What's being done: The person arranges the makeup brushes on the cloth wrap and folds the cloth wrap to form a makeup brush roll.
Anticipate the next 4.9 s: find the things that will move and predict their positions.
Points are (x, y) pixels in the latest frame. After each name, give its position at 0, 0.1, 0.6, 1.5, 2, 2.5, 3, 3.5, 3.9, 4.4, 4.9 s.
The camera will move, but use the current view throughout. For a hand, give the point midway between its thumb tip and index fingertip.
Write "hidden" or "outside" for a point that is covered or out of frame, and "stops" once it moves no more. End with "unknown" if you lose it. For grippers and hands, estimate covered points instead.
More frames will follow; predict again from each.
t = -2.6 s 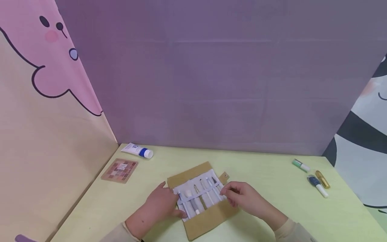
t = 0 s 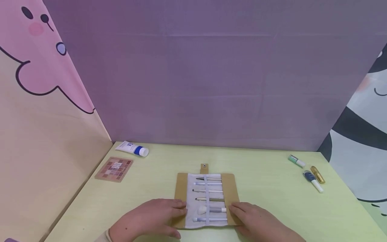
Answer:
tan cloth makeup brush wrap: (207, 200) (207, 200) (207, 199) (206, 198) (206, 194) stops
left hand: (178, 222) (178, 222) (177, 219) (177, 219) (176, 209) (177, 198) (178, 194) (178, 193) (177, 194) (181, 192) (179, 197)
right hand: (226, 217) (226, 217) (227, 215) (225, 212) (227, 209) (228, 201) (226, 196) (226, 193) (225, 193) (221, 188) (221, 192)

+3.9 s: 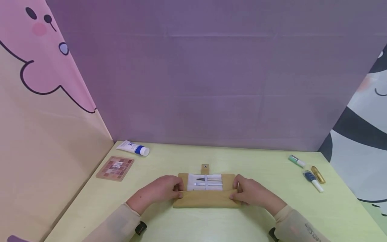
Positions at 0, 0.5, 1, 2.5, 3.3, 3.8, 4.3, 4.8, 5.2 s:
left hand: (177, 193) (181, 191) (180, 196) (180, 198) (180, 197) (180, 188) (181, 185) stops
right hand: (225, 192) (222, 187) (221, 191) (219, 195) (220, 199) (218, 188) stops

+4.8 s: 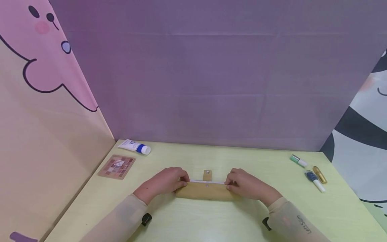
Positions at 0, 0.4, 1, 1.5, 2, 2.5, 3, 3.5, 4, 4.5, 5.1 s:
left hand: (182, 183) (182, 183) (184, 183) (190, 185) (190, 185) (190, 185) (190, 186) (193, 183) (196, 184) (196, 187) (196, 188)
right hand: (220, 186) (220, 187) (214, 180) (206, 176) (203, 176) (203, 175) (203, 175) (202, 178) (203, 182) (202, 184) (201, 184)

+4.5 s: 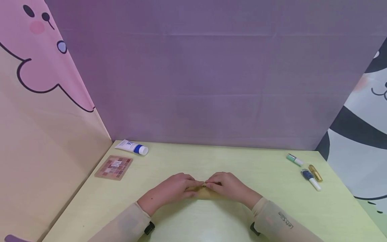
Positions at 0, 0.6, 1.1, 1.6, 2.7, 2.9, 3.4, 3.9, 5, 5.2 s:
left hand: (194, 187) (194, 188) (195, 189) (195, 189) (195, 190) (196, 191) (197, 191) (197, 193) (187, 182) (186, 182)
right hand: (200, 184) (199, 184) (201, 186) (201, 188) (201, 186) (202, 187) (202, 188) (202, 191) (212, 182) (214, 182)

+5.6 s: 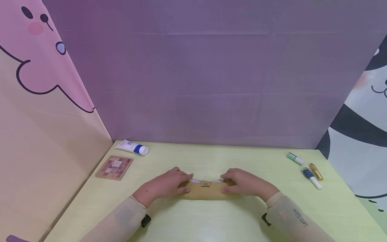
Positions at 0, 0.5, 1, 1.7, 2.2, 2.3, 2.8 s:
left hand: (186, 182) (186, 183) (187, 188) (184, 190) stops
right hand: (215, 183) (215, 184) (215, 187) (216, 190) (217, 195) (217, 195) unknown

